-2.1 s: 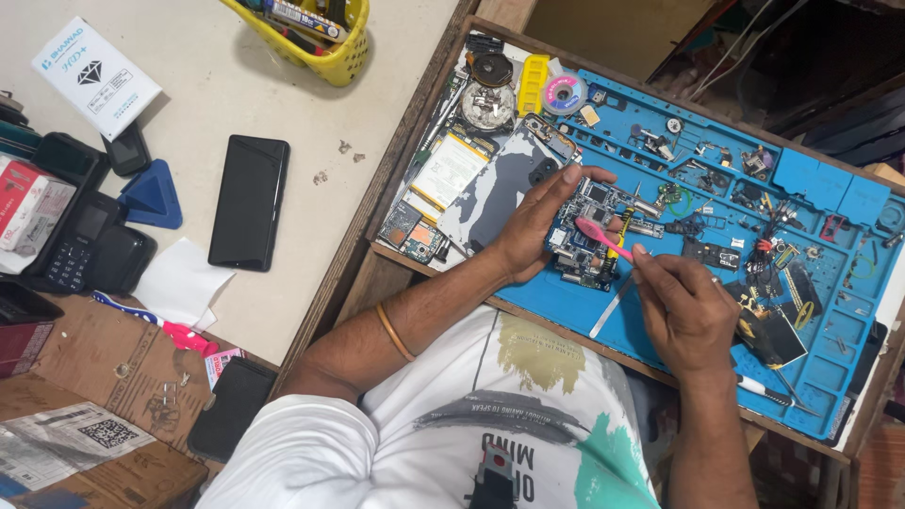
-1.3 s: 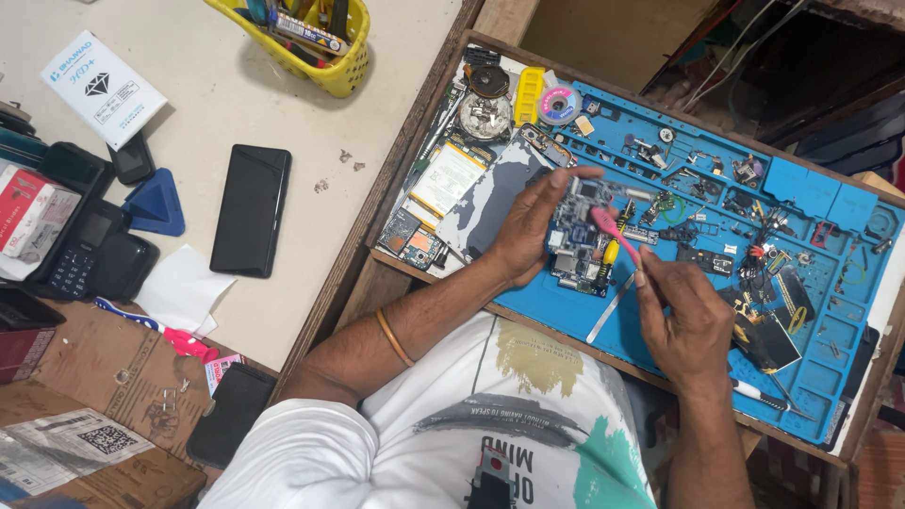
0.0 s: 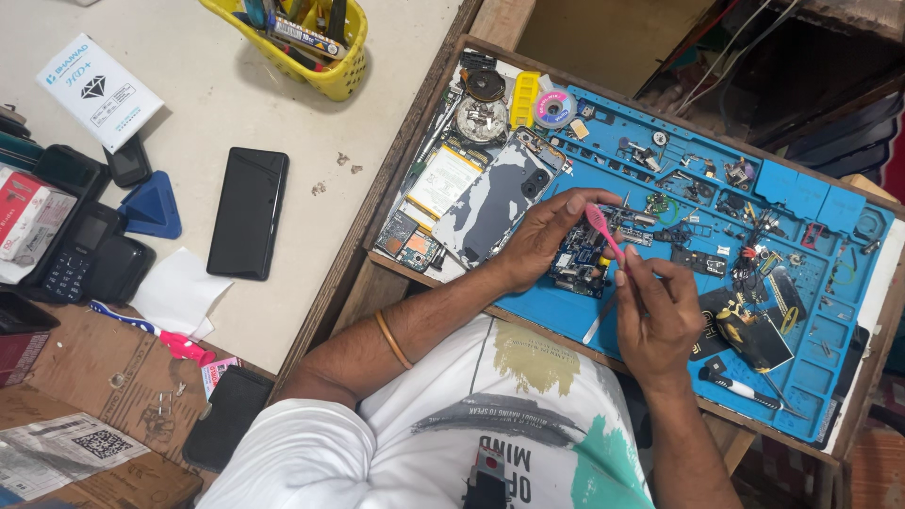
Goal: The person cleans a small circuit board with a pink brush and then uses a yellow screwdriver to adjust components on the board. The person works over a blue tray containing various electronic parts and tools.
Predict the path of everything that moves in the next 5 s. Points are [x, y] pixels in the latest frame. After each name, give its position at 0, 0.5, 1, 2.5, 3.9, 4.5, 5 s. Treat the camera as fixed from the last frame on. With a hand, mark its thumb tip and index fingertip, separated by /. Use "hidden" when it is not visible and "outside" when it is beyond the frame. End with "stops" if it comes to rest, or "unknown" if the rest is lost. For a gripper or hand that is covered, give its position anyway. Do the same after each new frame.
small blue circuit board: [588, 238] [598, 237] [606, 250] [596, 240] [605, 219] [606, 226] [620, 219]
pink toothbrush: [615, 247] [690, 257] [715, 259] [697, 256] [648, 271] [637, 277] [708, 258]
left hand: [574, 201]/[617, 205] [576, 195]/[619, 209] [596, 212]/[624, 233] [602, 219]/[601, 194] [613, 217]/[616, 195] [614, 213]/[614, 199] [602, 192]/[611, 163]
right hand: [621, 275]/[630, 251] [663, 266]/[683, 243] [673, 268]/[668, 269] [660, 266]/[652, 248] [651, 272]/[662, 248] [634, 277]/[647, 252] [661, 264]/[660, 251]

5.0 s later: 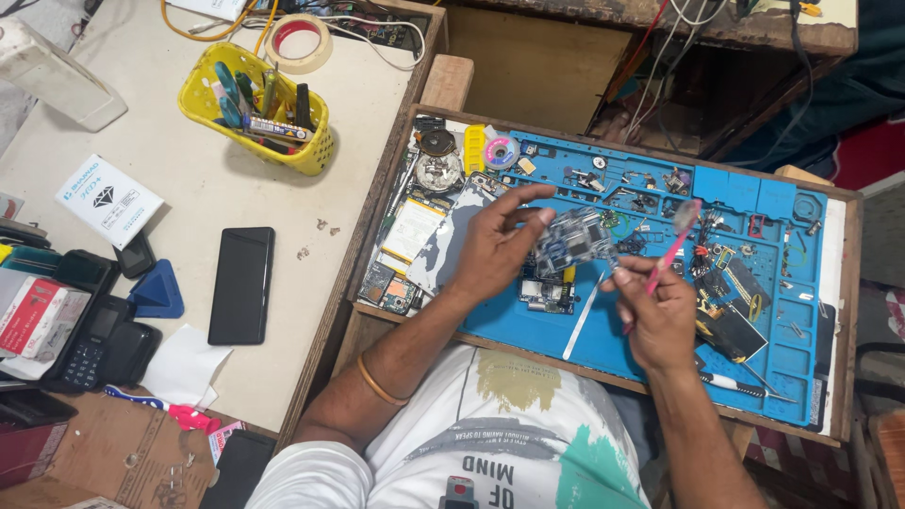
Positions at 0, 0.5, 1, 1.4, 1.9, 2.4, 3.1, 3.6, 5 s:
small blue circuit board: [573, 239] [599, 229] [591, 227] [586, 227] [584, 232] [584, 230] [585, 233] [594, 256] [592, 267]
pink toothbrush: [663, 263] [681, 263] [680, 261] [666, 261] [640, 266] [650, 267] [671, 260] stops
left hand: [546, 217]/[551, 192] [552, 239]/[561, 211] [547, 236]/[553, 224] [544, 232]/[557, 230] [547, 242]/[552, 238] [545, 237]/[550, 233] [543, 235]/[549, 234] [556, 252]/[561, 253] [575, 308]/[575, 219]
right hand: [622, 275]/[620, 264] [645, 266]/[641, 255] [631, 270]/[634, 257] [621, 271]/[626, 256] [616, 270]/[628, 251] [619, 268]/[627, 251] [632, 267]/[633, 246] [623, 272]/[637, 242] [619, 277]/[630, 239]

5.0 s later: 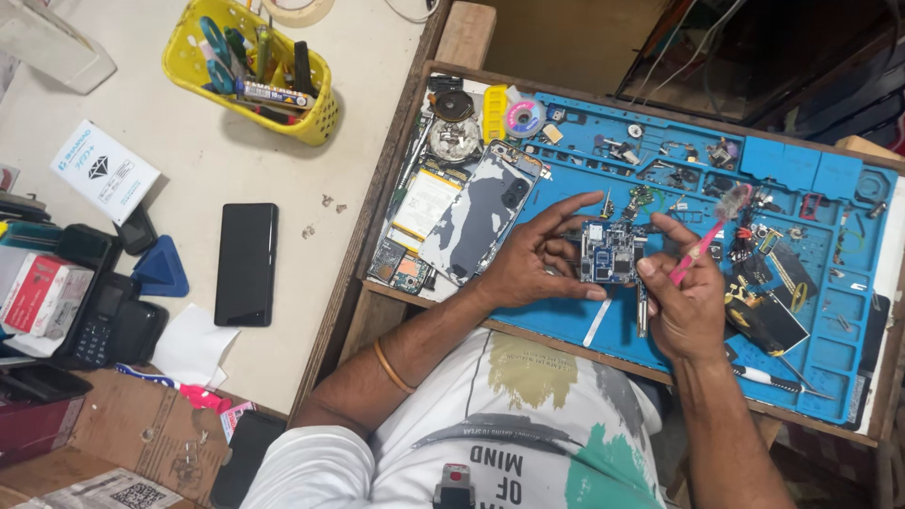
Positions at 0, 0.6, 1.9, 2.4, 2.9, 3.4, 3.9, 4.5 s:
small blue circuit board: [611, 253] [571, 236] [594, 250] [579, 228] [564, 213] [575, 218] [579, 217] [588, 221]
pink toothbrush: [696, 252] [603, 259] [637, 288] [646, 261] [597, 250] [597, 249] [599, 255] [604, 247]
left hand: [591, 298]/[595, 200] [586, 274]/[574, 196] [592, 305]/[610, 250] [587, 270]/[575, 200] [578, 254]/[559, 184] [581, 269]/[569, 196] [581, 267]/[568, 194] [582, 273]/[578, 194]
right hand: [641, 264]/[655, 221] [617, 281]/[615, 253] [601, 294]/[612, 268] [634, 276]/[628, 242] [616, 276]/[611, 246] [614, 274]/[613, 245] [617, 276]/[611, 248] [620, 271]/[618, 242]

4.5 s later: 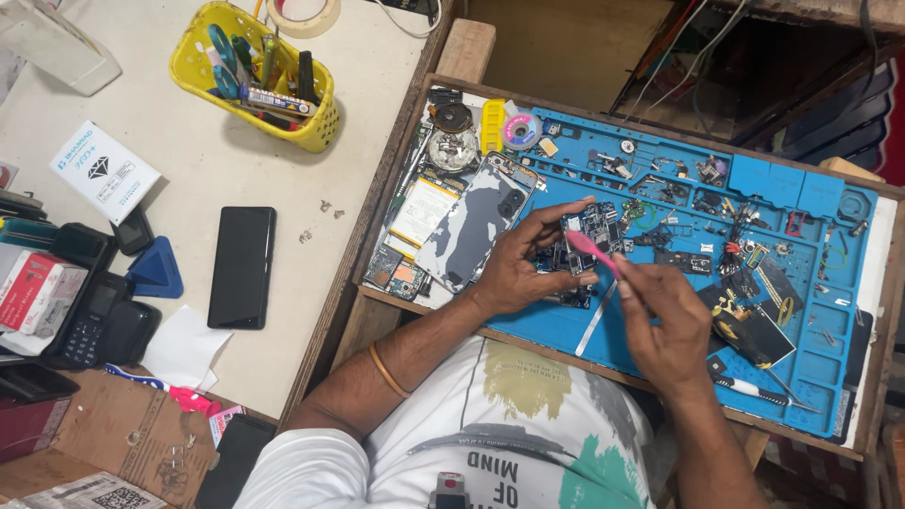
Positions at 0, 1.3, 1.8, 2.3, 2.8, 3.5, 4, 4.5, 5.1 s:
small blue circuit board: [591, 235] [536, 216] [538, 217] [534, 211] [533, 211] [547, 219] [541, 217] [537, 215] [574, 223]
pink toothbrush: [607, 260] [613, 252] [592, 253] [591, 254] [608, 262] [556, 292] [549, 302] [586, 268] [642, 265]
left hand: [585, 286]/[582, 208] [491, 184]/[559, 170] [496, 193]/[556, 171] [490, 189]/[548, 169] [487, 188]/[548, 165] [521, 205]/[564, 179] [521, 217]/[554, 174] [511, 213]/[552, 170] [567, 242]/[564, 174]
right hand: [622, 285]/[620, 256] [632, 283]/[628, 249] [609, 284]/[601, 251] [605, 281]/[599, 250] [629, 288]/[622, 262] [578, 312]/[570, 286] [575, 323]/[566, 300] [606, 293]/[601, 271] [611, 282]/[609, 254]

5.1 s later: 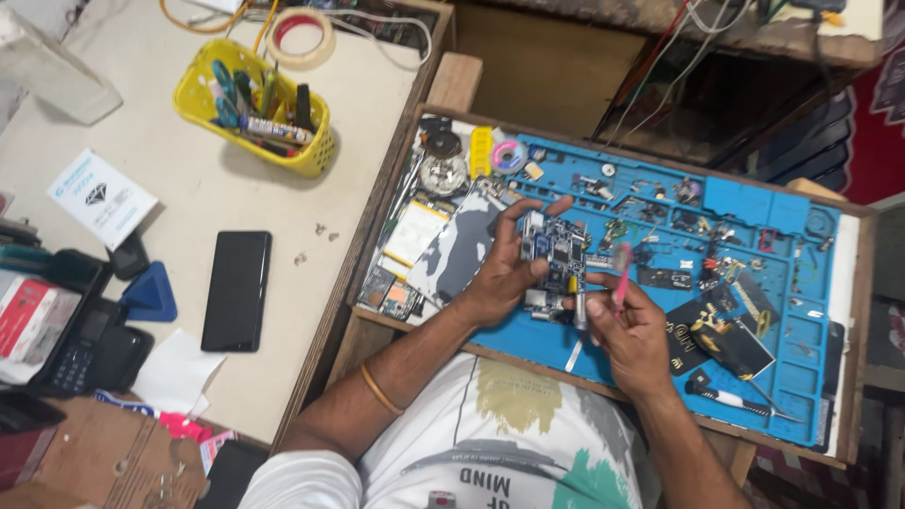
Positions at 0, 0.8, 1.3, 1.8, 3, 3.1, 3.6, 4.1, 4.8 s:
small blue circuit board: [554, 247] [581, 239] [577, 238] [583, 238] [586, 243] [586, 244] [584, 243] [580, 234] [577, 239]
pink toothbrush: [621, 287] [668, 277] [666, 286] [658, 286] [656, 286] stops
left hand: [549, 265]/[543, 201] [547, 254]/[549, 214] [548, 259]/[546, 218] [551, 261]/[549, 217] [544, 257]/[556, 220] [546, 256]/[556, 219] [546, 253]/[552, 219] [542, 249]/[546, 214] [534, 243]/[544, 211]
right hand: [592, 304]/[589, 277] [616, 287]/[628, 258] [625, 281]/[632, 264] [630, 276]/[642, 257] [621, 278]/[628, 267] [623, 278]/[627, 268] [621, 279]/[629, 268] [624, 277]/[638, 260] [623, 278]/[631, 263]

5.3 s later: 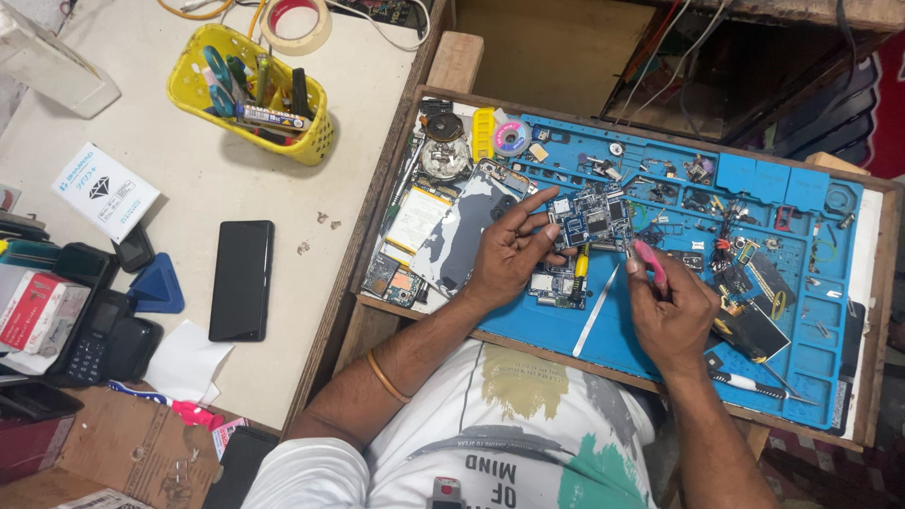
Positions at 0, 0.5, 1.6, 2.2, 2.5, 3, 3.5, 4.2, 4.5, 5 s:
small blue circuit board: [591, 216] [590, 220] [580, 231] [573, 230] [568, 229] [565, 218] [557, 222] [562, 226] [559, 230] [561, 237]
pink toothbrush: [656, 269] [654, 273] [629, 228] [603, 236] [603, 239] [569, 260] [605, 241] [590, 256] [597, 252] [591, 246]
left hand: [554, 232]/[555, 189] [558, 234]/[558, 191] [577, 269]/[559, 205] [573, 267]/[556, 201] [572, 262]/[552, 199] [564, 257]/[544, 192] [564, 257]/[543, 195] [561, 260]/[539, 201] [564, 266]/[539, 207] [568, 273]/[545, 213]
right hand: [632, 262]/[643, 242] [631, 263]/[639, 243] [647, 267]/[646, 235] [626, 281]/[616, 246] [624, 280]/[617, 244] [596, 299]/[587, 263] [625, 279]/[617, 246] [617, 295]/[606, 260] [618, 291]/[608, 261] [614, 282]/[604, 247]

